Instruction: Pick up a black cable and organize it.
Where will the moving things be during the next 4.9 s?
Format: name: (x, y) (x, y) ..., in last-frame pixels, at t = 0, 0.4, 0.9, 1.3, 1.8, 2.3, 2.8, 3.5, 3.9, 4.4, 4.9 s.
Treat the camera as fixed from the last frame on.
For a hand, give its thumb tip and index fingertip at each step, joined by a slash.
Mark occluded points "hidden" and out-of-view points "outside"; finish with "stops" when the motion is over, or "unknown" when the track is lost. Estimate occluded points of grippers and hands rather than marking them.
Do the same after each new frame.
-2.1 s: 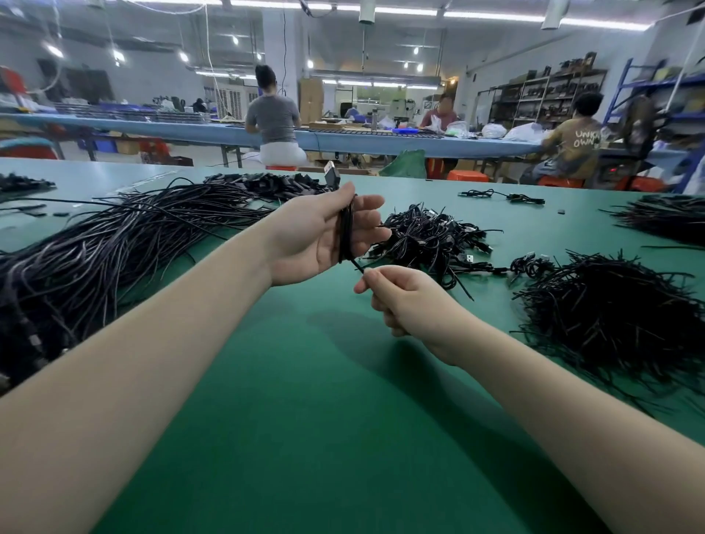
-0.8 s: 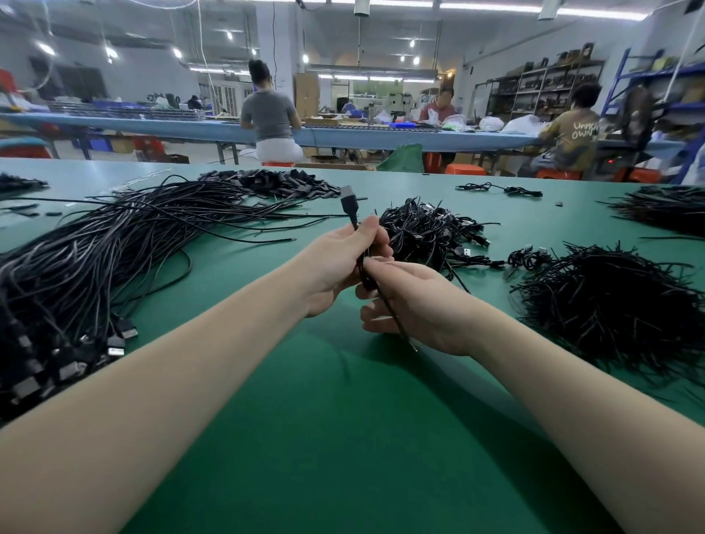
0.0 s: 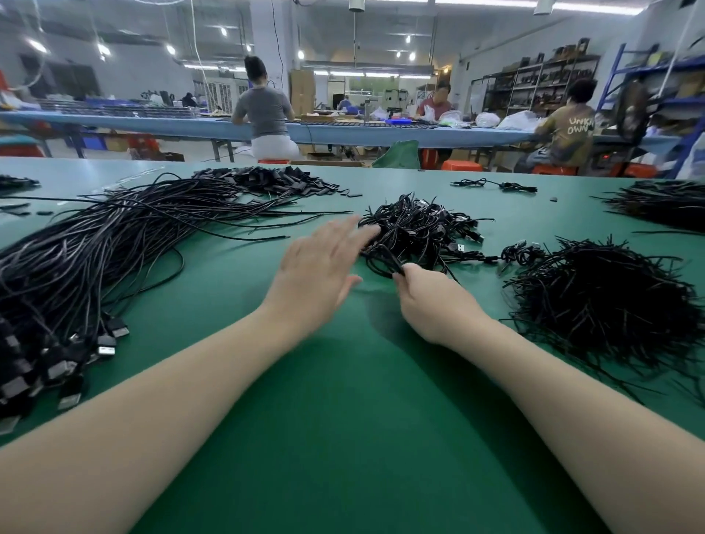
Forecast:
black USB cable: (389, 262) (379, 279) (358, 259) (357, 257) (353, 245) (373, 254) (410, 264) (362, 247) (368, 246) (379, 249) (369, 280)
black twist tie: hidden hidden (500, 337) (498, 340) (397, 234) (350, 261) (401, 257) (375, 260) (371, 264) (376, 268) (379, 271)
left hand: (356, 277)/(368, 227) (356, 287)/(349, 285) (354, 262)/(338, 285) (356, 260)/(338, 286) (355, 258)/(342, 280) (370, 272)/(362, 277) (397, 267)/(383, 275) (366, 250)/(375, 262) (362, 249)/(367, 267) (369, 257)/(372, 269) (375, 263)/(373, 282)
right hand: (394, 272)/(406, 290) (379, 276)/(398, 286) (475, 318)/(492, 305) (476, 335)/(494, 329) (400, 229)/(405, 230) (353, 256)/(352, 257) (408, 257)/(406, 257) (374, 268)/(391, 263) (372, 273)/(376, 261) (370, 270)/(373, 276) (405, 271)/(400, 273)

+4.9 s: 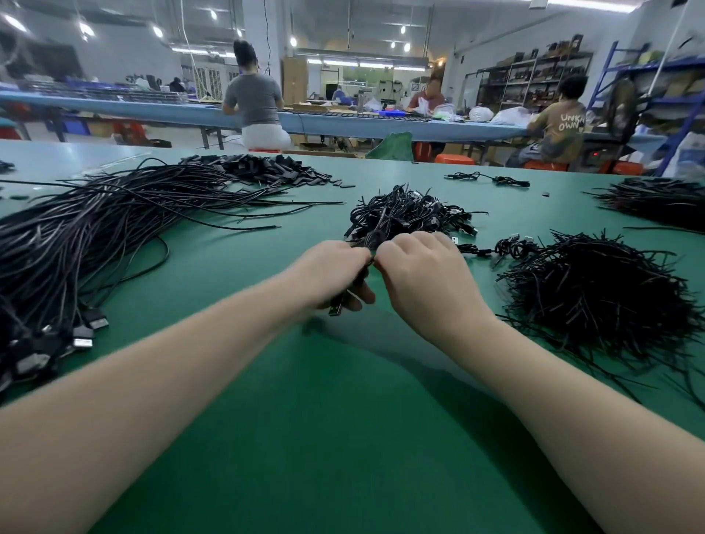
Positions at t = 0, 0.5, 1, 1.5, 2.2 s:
black USB cable: (361, 270) (387, 189) (376, 220) (380, 188) (368, 192)
black twist tie: (372, 261) (387, 198) (382, 202) (387, 185) (383, 192)
left hand: (368, 253)/(366, 272) (380, 203)/(389, 188) (375, 199)/(374, 213) (353, 177)/(385, 119) (385, 186)/(388, 200)
right hand: (398, 261)/(394, 264) (390, 202)/(392, 205) (396, 203)/(394, 203) (393, 188)/(394, 191) (405, 196)/(400, 197)

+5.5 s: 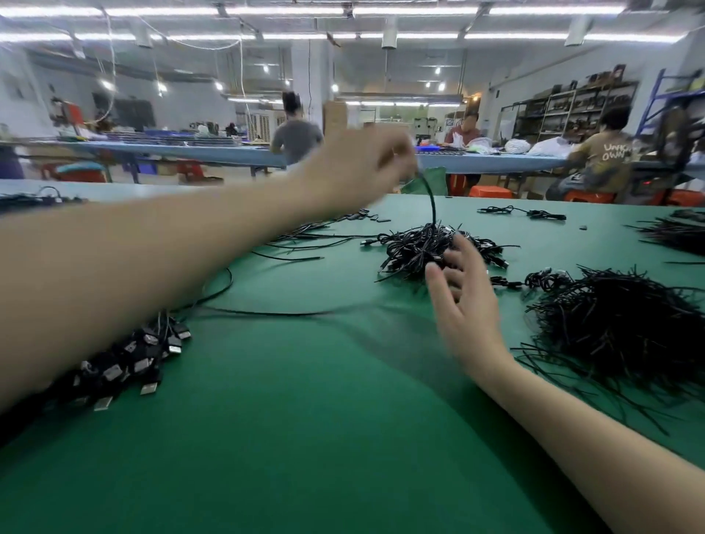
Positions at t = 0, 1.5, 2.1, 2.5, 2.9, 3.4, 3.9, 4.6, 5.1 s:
black USB cable: (431, 204) (402, 286) (385, 290) (359, 308) (348, 224) (369, 235) (360, 307) (383, 288) (398, 287)
left hand: (414, 146)/(408, 156) (395, 272)/(376, 269) (387, 217)/(420, 248) (409, 280)/(401, 337) (341, 139)/(389, 154) (369, 195)/(390, 226) (410, 281)/(399, 334) (402, 240)/(400, 250) (403, 248)/(409, 268)
right hand: (427, 266)/(451, 234) (408, 291)/(416, 306) (386, 309)/(376, 315) (399, 287)/(419, 317) (376, 313)/(361, 319) (388, 289)/(379, 304) (402, 279)/(417, 300) (406, 277)/(393, 281) (407, 275)/(393, 293)

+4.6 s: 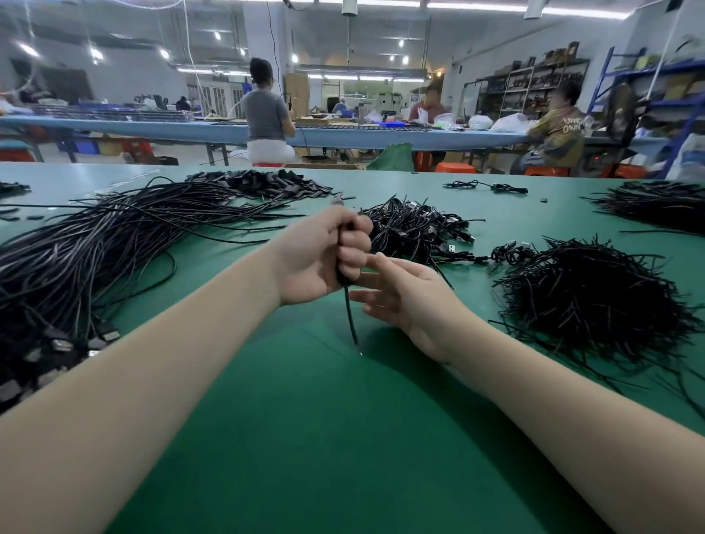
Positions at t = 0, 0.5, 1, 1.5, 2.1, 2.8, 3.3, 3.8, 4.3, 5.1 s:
black USB cable: (343, 270) (359, 267) (368, 272) (389, 259) (386, 262) (344, 243) (348, 248) (377, 255) (437, 306) (357, 250)
black twist tie: hidden hidden hidden hidden hidden (463, 337) (367, 233) (344, 261) (424, 290) (368, 260)
left hand: (362, 214)/(359, 225) (363, 224)/(371, 246) (374, 232)/(382, 258) (364, 231)/(364, 243) (375, 269)/(360, 274) (350, 252)/(343, 276) (361, 257)/(349, 275) (368, 274)/(365, 275) (415, 298)/(396, 302) (363, 252)/(363, 254)
right hand: (368, 256)/(354, 261) (368, 254)/(354, 274) (343, 283)/(375, 302) (390, 272)/(399, 300) (375, 263)/(406, 273) (451, 334)/(464, 334) (372, 233)/(367, 228) (351, 255)/(346, 256) (417, 281)/(430, 281) (368, 259)/(373, 265)

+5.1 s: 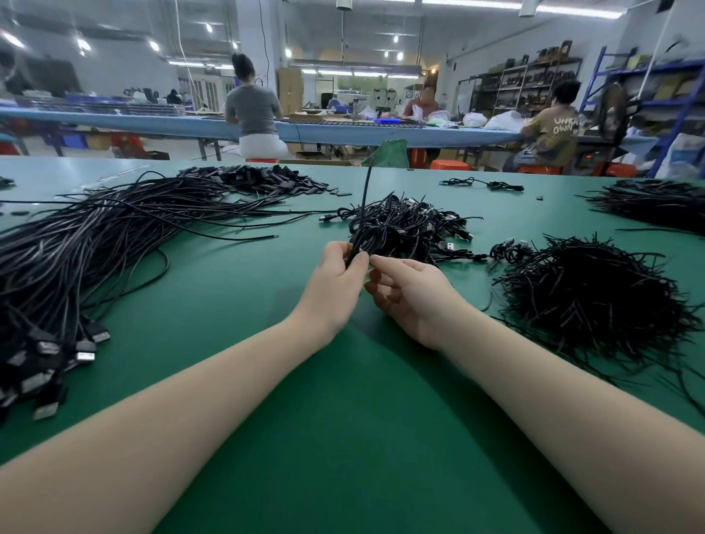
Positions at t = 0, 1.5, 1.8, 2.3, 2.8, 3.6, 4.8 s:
black USB cable: (357, 247) (367, 268) (365, 248) (364, 232) (369, 237) (350, 256) (357, 268)
black twist tie: (368, 257) (370, 261) (374, 251) (373, 238) (378, 236) (363, 259) (366, 261)
left hand: (362, 248)/(362, 250) (368, 258)/(368, 275) (347, 232)/(354, 248) (372, 233)/(373, 233) (350, 246)/(373, 213) (360, 259)/(368, 271) (368, 278)/(365, 297)
right hand: (367, 256)/(373, 262) (393, 265)/(389, 265) (383, 256)/(387, 261) (381, 241)/(378, 246) (389, 238)/(388, 242) (380, 264)/(380, 265) (395, 265)/(388, 271)

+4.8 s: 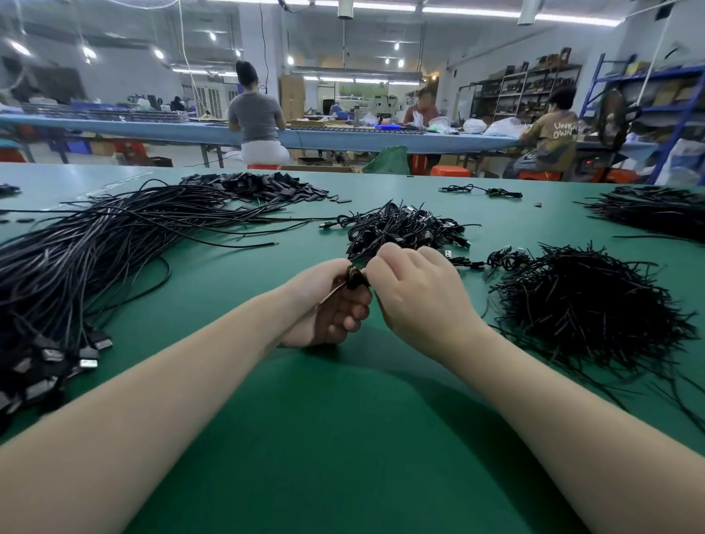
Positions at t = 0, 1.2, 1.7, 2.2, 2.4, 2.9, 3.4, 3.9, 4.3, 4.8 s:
black USB cable: (355, 277) (349, 252) (349, 252) (349, 252) hidden hidden hidden hidden hidden hidden
black USB cable: hidden hidden hidden (294, 116) (342, 268) (415, 323) (415, 333) (452, 336) (336, 243) (327, 213)
left hand: (366, 287)/(363, 306) (49, 249)/(17, 241) unknown
right hand: (392, 274)/(385, 280) (330, 302)/(326, 282) (332, 303)/(325, 300) (347, 213)/(398, 160) (365, 212)/(366, 187) (382, 226)/(389, 240) (358, 266)/(364, 273) (373, 209)/(364, 239) (343, 252)/(339, 298) (328, 232)/(303, 252)

